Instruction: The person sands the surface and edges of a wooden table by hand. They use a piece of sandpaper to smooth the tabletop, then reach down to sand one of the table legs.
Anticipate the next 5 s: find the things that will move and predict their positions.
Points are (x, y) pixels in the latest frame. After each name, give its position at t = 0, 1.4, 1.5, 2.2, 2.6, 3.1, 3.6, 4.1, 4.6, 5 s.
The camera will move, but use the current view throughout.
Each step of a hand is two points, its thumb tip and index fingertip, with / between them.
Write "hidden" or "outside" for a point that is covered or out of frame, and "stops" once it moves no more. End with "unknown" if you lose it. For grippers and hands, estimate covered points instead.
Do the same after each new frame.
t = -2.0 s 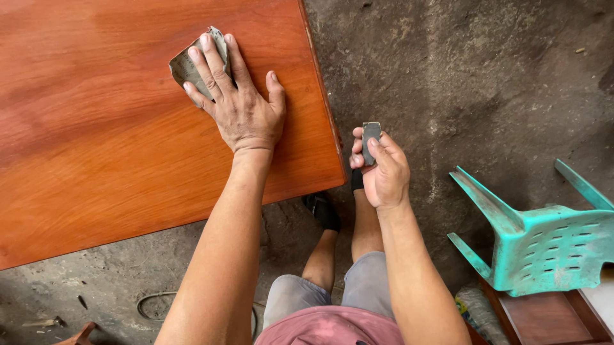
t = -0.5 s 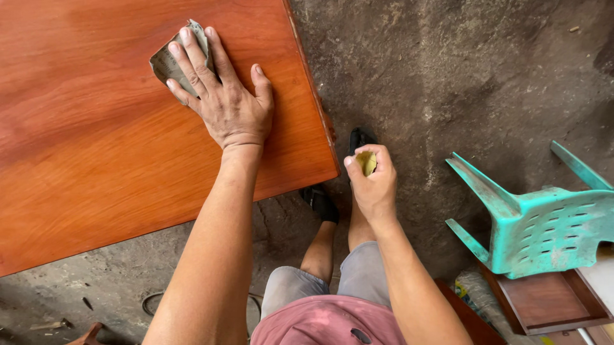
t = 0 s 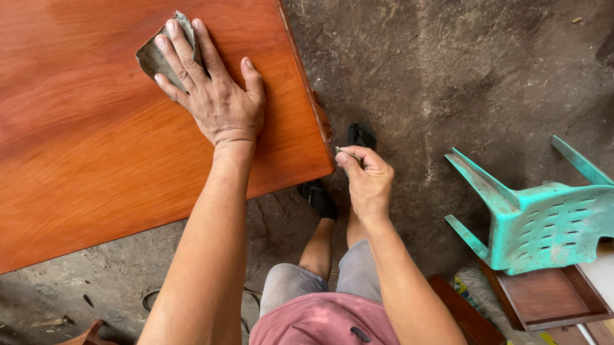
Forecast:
large gray sandpaper piece: (167, 50) (169, 55) (173, 57) (174, 56) (176, 55) (184, 67) (186, 70) (187, 68) (188, 66) (183, 61)
small folded sandpaper piece: (349, 155) (331, 117) (319, 65) outside (307, 11) outside outside outside (287, 2) outside
left hand: (244, 62)/(193, 22) (249, 65)/(196, 27) (249, 65)/(196, 26) (249, 67)/(198, 29) (250, 64)/(200, 24) (252, 70)/(205, 34) stops
right hand: (340, 153)/(340, 148) (319, 111)/(322, 116) (304, 59)/(309, 63) outside (289, 5)/(297, 15) outside outside outside outside outside

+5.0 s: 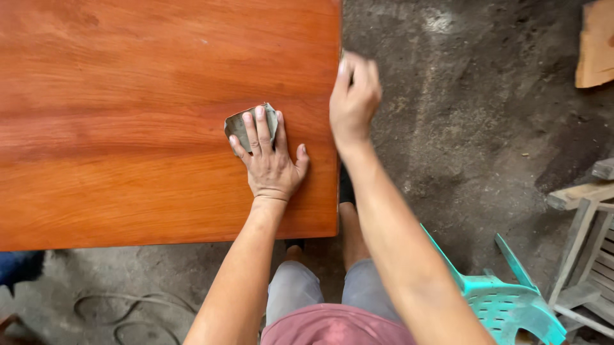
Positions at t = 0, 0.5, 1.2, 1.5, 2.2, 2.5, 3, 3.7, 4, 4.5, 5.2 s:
large gray sandpaper piece: (250, 127) (243, 161) outside outside outside outside (92, 268) outside (143, 210) (91, 211) outside
small folded sandpaper piece: (347, 67) outside outside hidden hidden hidden hidden hidden hidden hidden hidden
left hand: (300, 146)/(276, 113) (278, 177)/(252, 146) outside outside outside outside (102, 269)/(84, 255) outside (135, 214)/(126, 190) (80, 211)/(72, 191) outside
right hand: (346, 61)/(343, 56) outside outside outside outside outside (257, 245)/(259, 225) (213, 151)/(235, 113) (209, 155)/(236, 116) (162, 151)/(194, 118) (170, 153)/(201, 119)

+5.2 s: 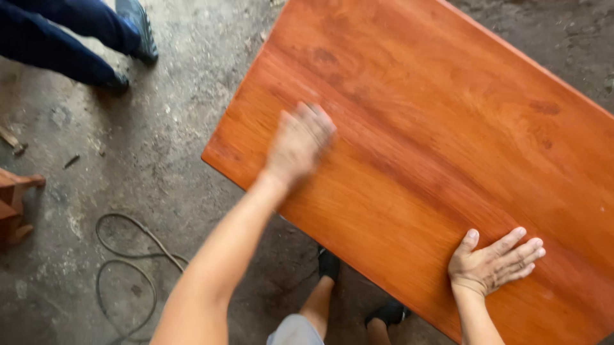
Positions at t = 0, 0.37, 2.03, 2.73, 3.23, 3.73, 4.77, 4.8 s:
large gray sandpaper piece: (312, 125) (410, 210) (445, 297) outside (543, 316) (471, 256) (521, 182) (565, 200)
left hand: (321, 140)/(320, 117) (399, 208)/(418, 189) (430, 228)/(429, 198) (430, 223)/(434, 194) (433, 226)/(437, 196) (433, 229)/(434, 197) (433, 230)/(428, 197) (434, 231)/(429, 198)
right hand: (472, 229)/(525, 229) (475, 226)/(527, 226) (442, 303)/(448, 292) outside (520, 310)/(553, 312) (455, 261)/(477, 244) (508, 197)/(533, 176) (544, 210)/(570, 189)

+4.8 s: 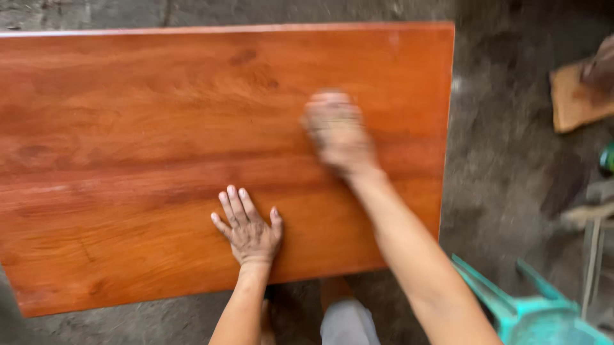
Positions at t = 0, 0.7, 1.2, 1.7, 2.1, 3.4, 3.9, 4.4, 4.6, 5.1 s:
large gray sandpaper piece: (326, 113) (483, 89) (200, 123) (148, 54) (89, 76) (281, 41) (188, 78) (362, 99) (322, 134) (309, 127)
left hand: (275, 206)/(241, 188) (276, 211)/(242, 192) (206, 184)/(188, 164) (105, 127)/(45, 120) (104, 127)/(46, 120) (105, 130)/(45, 122) (102, 133)/(42, 122) (201, 138)/(156, 126) (277, 167)/(241, 149) (279, 169)/(242, 149)
right hand: (323, 131)/(321, 104) (465, 92)/(486, 69) (235, 127)/(211, 98) (159, 76)/(144, 42) (118, 93)/(57, 58) (275, 45)/(269, 27) (219, 86)/(194, 51) (356, 119)/(362, 99) (320, 141)/(324, 114) (330, 131)/(314, 107)

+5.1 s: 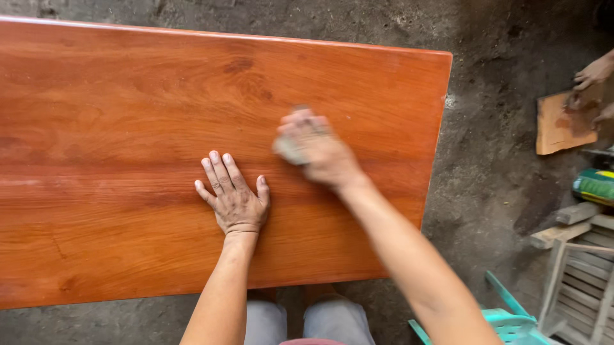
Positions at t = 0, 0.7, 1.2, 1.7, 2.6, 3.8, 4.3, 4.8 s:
large gray sandpaper piece: (294, 141) (388, 124) (406, 145) (457, 179) (528, 216) (421, 172) (369, 215) (376, 229)
turquoise plastic chair: (504, 328) (504, 328) (504, 328) (515, 311) (527, 292) hidden hidden hidden
left hand: (261, 180)/(224, 159) (266, 178)/(229, 158) (270, 183)/(236, 162) (285, 187)/(254, 172) (497, 266)/(492, 244) (400, 231)/(380, 229) unknown
right hand: (314, 146)/(300, 122) (399, 137)/(375, 123) (405, 155)/(390, 140) (466, 198)/(454, 178) (535, 230)/(537, 222) (424, 175)/(414, 171) (378, 220)/(368, 221) (386, 227)/(374, 225)

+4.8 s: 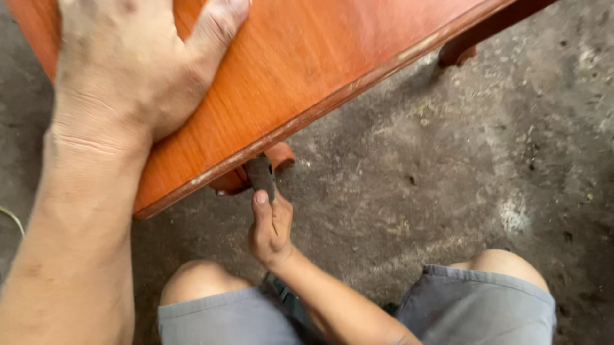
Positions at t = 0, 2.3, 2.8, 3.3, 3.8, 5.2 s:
large gray sandpaper piece: (260, 176) (312, 183) (277, 194) (265, 212) (211, 197) outside
right hand: (271, 186)/(267, 177) (317, 179)/(306, 176) (291, 204)/(276, 202) (270, 212)/(261, 197) (231, 193)/(222, 176) (295, 341)/(300, 338)

